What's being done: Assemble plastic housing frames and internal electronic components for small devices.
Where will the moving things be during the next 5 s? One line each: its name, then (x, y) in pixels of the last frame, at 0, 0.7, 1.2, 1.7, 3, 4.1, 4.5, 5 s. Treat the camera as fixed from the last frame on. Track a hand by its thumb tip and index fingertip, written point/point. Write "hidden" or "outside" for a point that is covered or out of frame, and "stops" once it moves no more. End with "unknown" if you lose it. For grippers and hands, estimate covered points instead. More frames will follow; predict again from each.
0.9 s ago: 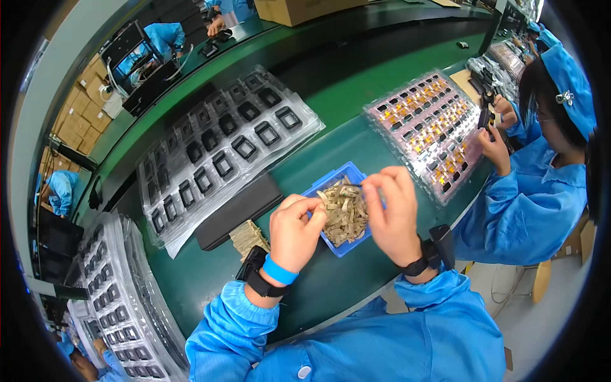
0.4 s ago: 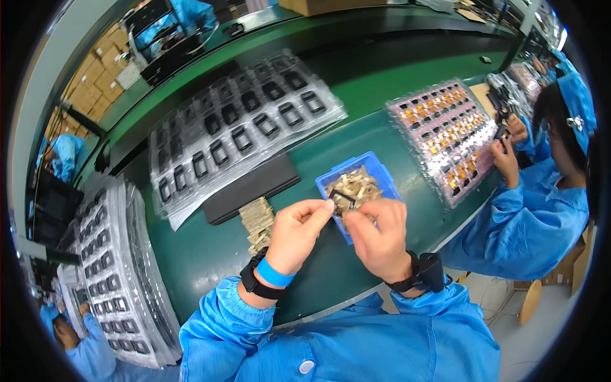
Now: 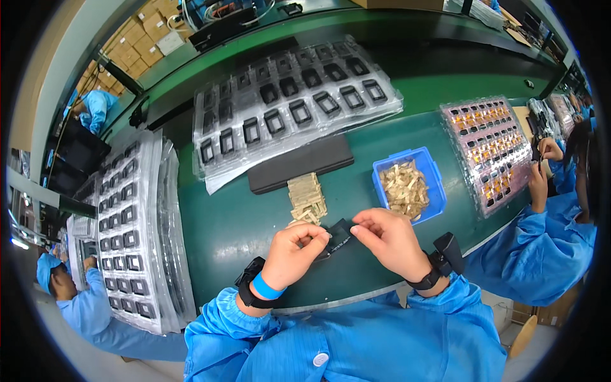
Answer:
black plastic phone housing frame: (332, 244) (332, 244) (327, 256) (326, 258) (325, 258) (327, 259) (328, 260) (325, 254)
thin black adhesive gasket: (339, 232) (332, 244) (319, 253) (319, 254) (318, 253) (321, 248) stops
left hand: (327, 240)/(327, 240) (310, 276)/(292, 244) (315, 275)/(304, 258) (314, 276)/(307, 265) (313, 273)/(306, 251) (312, 246)/(313, 236) (314, 246)/(314, 238) (328, 273)/(324, 263)
right hand: (357, 231)/(360, 223) (342, 242)/(346, 243) (331, 251)/(335, 252) (330, 252)/(334, 252) (329, 253)/(333, 250) (329, 244)/(330, 239) (328, 241)/(331, 242) (337, 249)/(346, 251)

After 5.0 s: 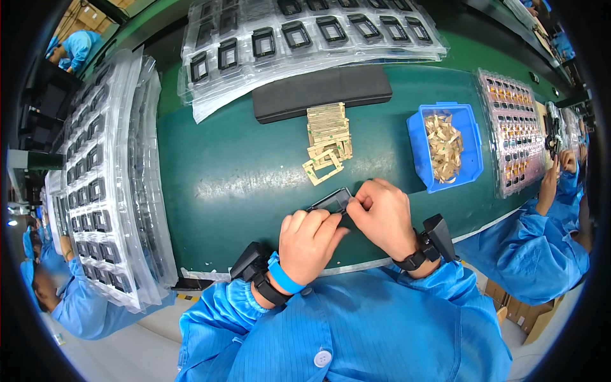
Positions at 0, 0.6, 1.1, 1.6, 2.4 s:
black plastic phone housing frame: (329, 204) (328, 208) (319, 207) (315, 208) (330, 204)
left hand: (339, 231)/(338, 218) (320, 231)/(330, 221) (324, 231)/(330, 220) (327, 231)/(336, 218) (324, 227)/(335, 218)
right hand: (354, 202)/(363, 205) (353, 216)/(340, 202) (327, 212)/(320, 207) (321, 204)/(316, 198) (451, 163)/(449, 157)

